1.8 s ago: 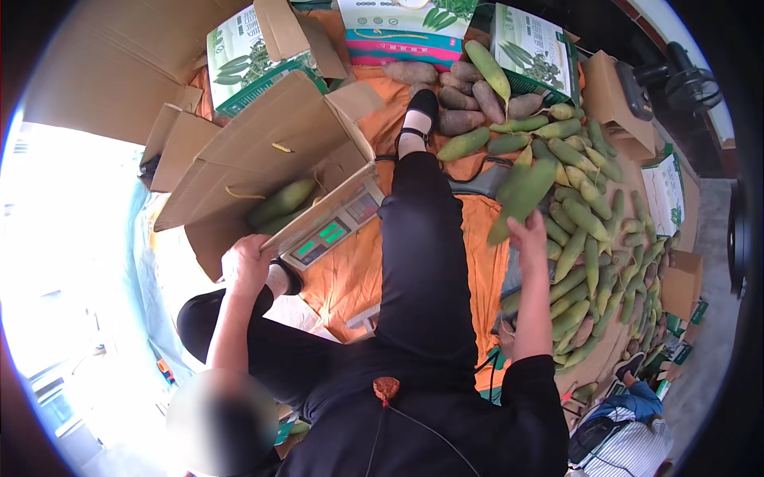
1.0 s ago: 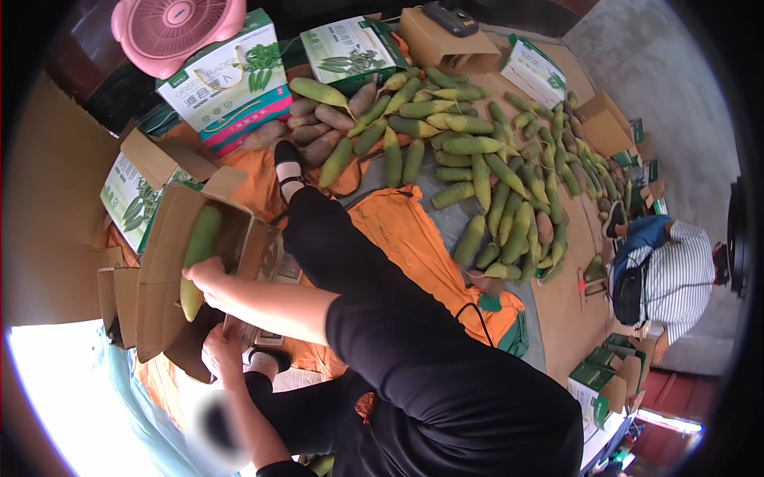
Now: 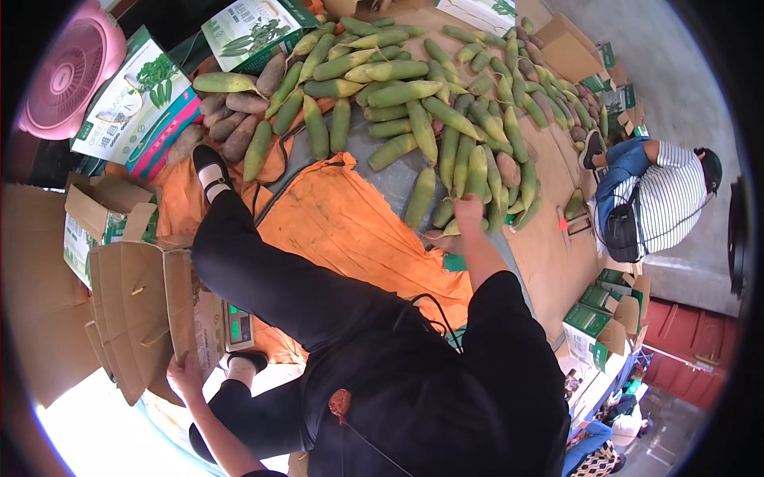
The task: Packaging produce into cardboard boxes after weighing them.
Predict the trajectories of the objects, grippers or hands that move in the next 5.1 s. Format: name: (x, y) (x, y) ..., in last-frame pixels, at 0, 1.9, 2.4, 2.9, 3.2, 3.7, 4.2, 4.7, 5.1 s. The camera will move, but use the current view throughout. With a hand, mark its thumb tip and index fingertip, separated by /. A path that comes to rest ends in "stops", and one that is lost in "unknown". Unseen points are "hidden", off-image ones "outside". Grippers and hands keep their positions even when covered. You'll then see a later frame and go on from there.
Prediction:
green radish: (466, 225) (140, 339) (167, 303) stops
green radish: hidden hidden hidden hidden hidden hidden (450, 205) (417, 201) (183, 194)
left hand: (188, 354)/(184, 352) (201, 355)/(198, 358) (195, 351)/(191, 351) (193, 352)/(187, 352) (189, 354)/(186, 357) (190, 354)/(184, 352) (194, 355)/(189, 355) (198, 353)/(193, 352) (203, 351)/(201, 350)
right hand: (456, 199)/(466, 194) (161, 324)/(137, 316) (178, 222)/(161, 205) (418, 200)/(416, 189) (443, 234)/(442, 228) (436, 242)/(433, 232) (449, 231)/(450, 227) (437, 164)/(429, 166) (187, 131)/(199, 166)

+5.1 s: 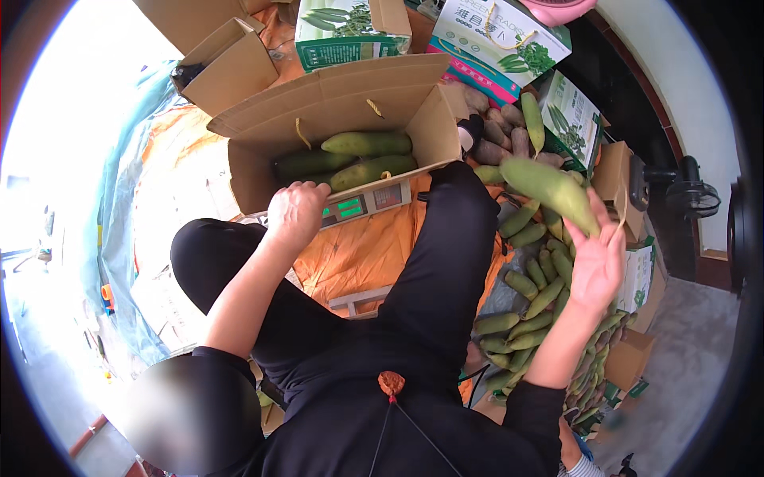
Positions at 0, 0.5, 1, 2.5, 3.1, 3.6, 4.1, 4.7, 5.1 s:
green radish: (549, 191) (321, 145) (333, 163) stops
purple radish: (474, 355) (474, 355) (474, 355) (466, 354) (457, 356) (509, 282) (455, 120) (391, 139) (391, 139)
left hand: (319, 203)/(319, 200) (320, 198)/(319, 197) (319, 194)/(313, 187) (289, 182)/(286, 169) (301, 191)/(296, 181) (312, 199)/(306, 194) (318, 202)/(314, 199) (319, 198)/(312, 190) (319, 200)/(318, 170)
right hand: (623, 230)/(602, 237) (362, 106)/(354, 113) (537, 196)/(535, 189) (464, 362)/(474, 355) (453, 358)/(465, 358) (505, 287)/(521, 276) (450, 144)/(472, 101) (482, 150)/(491, 129) (481, 245)/(483, 237)

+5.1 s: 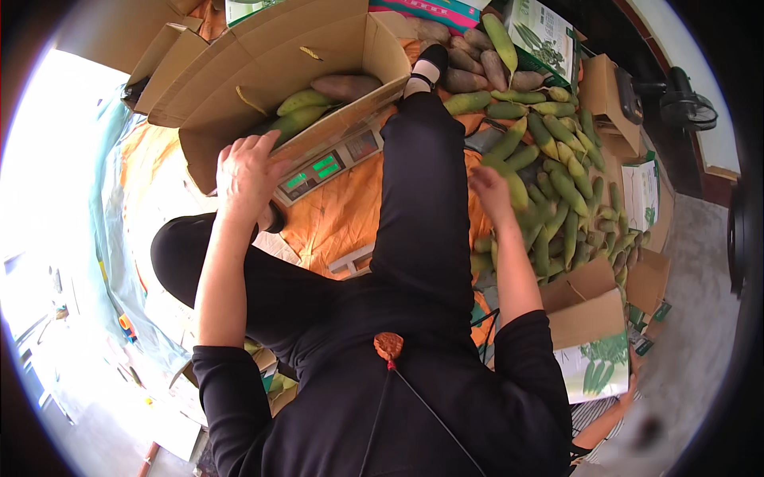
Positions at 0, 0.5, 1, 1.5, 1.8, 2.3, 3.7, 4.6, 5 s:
green radish: hidden (489, 156) (489, 156) (489, 156) (489, 156) (487, 158) (445, 55) (262, 118) (262, 118)
left hand: (281, 163)/(273, 134) (245, 176)/(235, 136) (241, 180)/(233, 140) (244, 177)/(235, 142) (242, 180)/(233, 147) (246, 180)/(231, 153) (254, 191)/(240, 157) (253, 176)/(241, 147) (251, 177)/(240, 150)
right hand: (470, 175)/(471, 167) (443, 227)/(445, 221) (451, 235)/(453, 231) (486, 216)/(492, 213) (509, 199)/(519, 195) (509, 188)/(524, 178) (494, 47)/(494, 34) (503, 116)/(499, 108) (470, 181)/(466, 177)

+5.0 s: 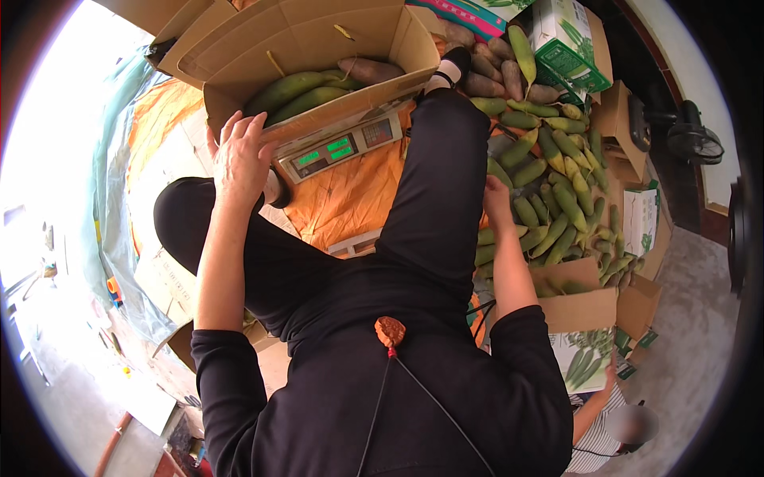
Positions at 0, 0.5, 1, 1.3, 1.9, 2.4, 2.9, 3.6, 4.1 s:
cardboard produce box: (308, 72) (310, 66) (308, 64) (314, 62) (317, 61) (276, 60) (138, 217) (256, 352) (256, 352)
left hand: (270, 143)/(263, 115) (268, 144)/(262, 115) (256, 133)/(245, 107) (206, 115)/(188, 104) (241, 121)/(232, 139) (210, 131)/(203, 128) (152, 284)/(155, 286) (174, 333)/(170, 331) (135, 296)/(129, 290)
right hand: (478, 180)/(475, 177) (465, 177)/(461, 177) (476, 165)/(474, 161) (494, 84)/(492, 82) (427, 41)/(444, 38) (380, 11)/(401, 13) (190, 131)/(201, 120) (238, 314)/(235, 303) (176, 154)/(182, 151)

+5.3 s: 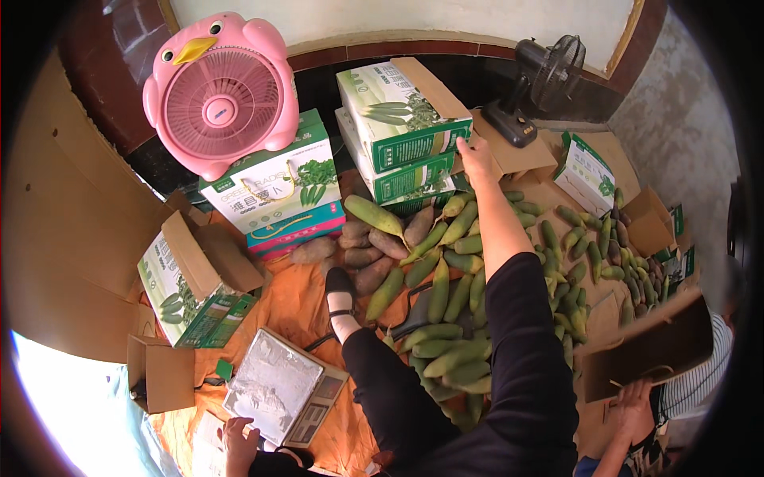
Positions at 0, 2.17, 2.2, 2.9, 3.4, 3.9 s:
cardboard produce box: (403, 113) (222, 446) (226, 443) (236, 424) (238, 409) (236, 411)
left hand: (259, 434)/(251, 424) (253, 473)/(231, 458) (259, 470)/(236, 453) (265, 446)/(259, 443) stops
right hand: (454, 141)/(464, 139) (293, 395)/(289, 393) (297, 390)/(293, 389) (373, 331)/(369, 325) (404, 393)/(404, 392) (452, 371)/(443, 360)

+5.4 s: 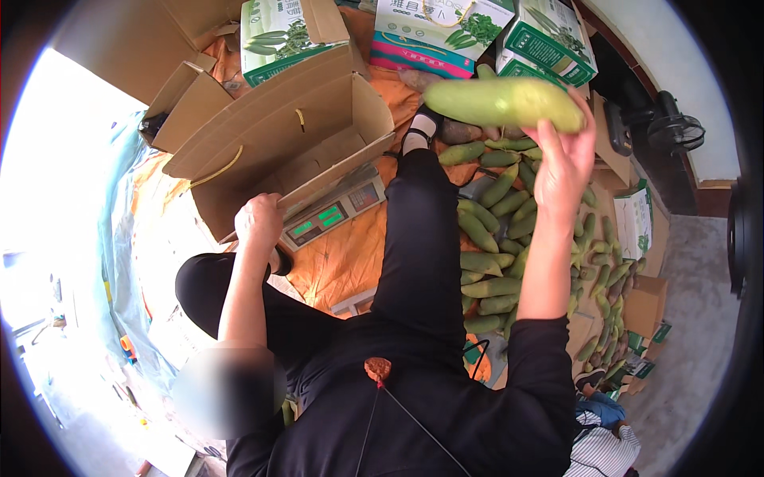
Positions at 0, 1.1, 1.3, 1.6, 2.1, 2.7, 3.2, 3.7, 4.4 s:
cardboard produce box: (286, 149) (284, 150) (285, 152) (286, 150) (288, 156) (287, 154) (287, 157) (271, 163) (287, 150)
green radish: (501, 104) hidden hidden hidden (334, 163) (334, 163) (334, 163) (334, 163) hidden
green radish: (482, 262) (482, 262) (482, 262) (482, 262) (475, 238) (319, 112) (255, 188) (292, 169) (292, 169)
green radish: (476, 230) (476, 230) (476, 230) (476, 230) hidden hidden hidden hidden (452, 210)
left hand: (280, 209)/(280, 203) (277, 205)/(271, 195) (274, 205)/(269, 195) (277, 208)/(270, 198) (282, 211)/(280, 205) (284, 215)/(288, 209) (289, 217)/(293, 213) (279, 213)/(280, 212) (275, 211)/(274, 202)
right hand: (541, 119)/(569, 92) (450, 121)/(452, 108) (482, 211)/(486, 202) (477, 268)/(474, 246) (484, 270)/(487, 244) (398, 125)/(380, 73) (279, 182)/(270, 171) (296, 133)/(289, 117) (440, 238)/(451, 238)

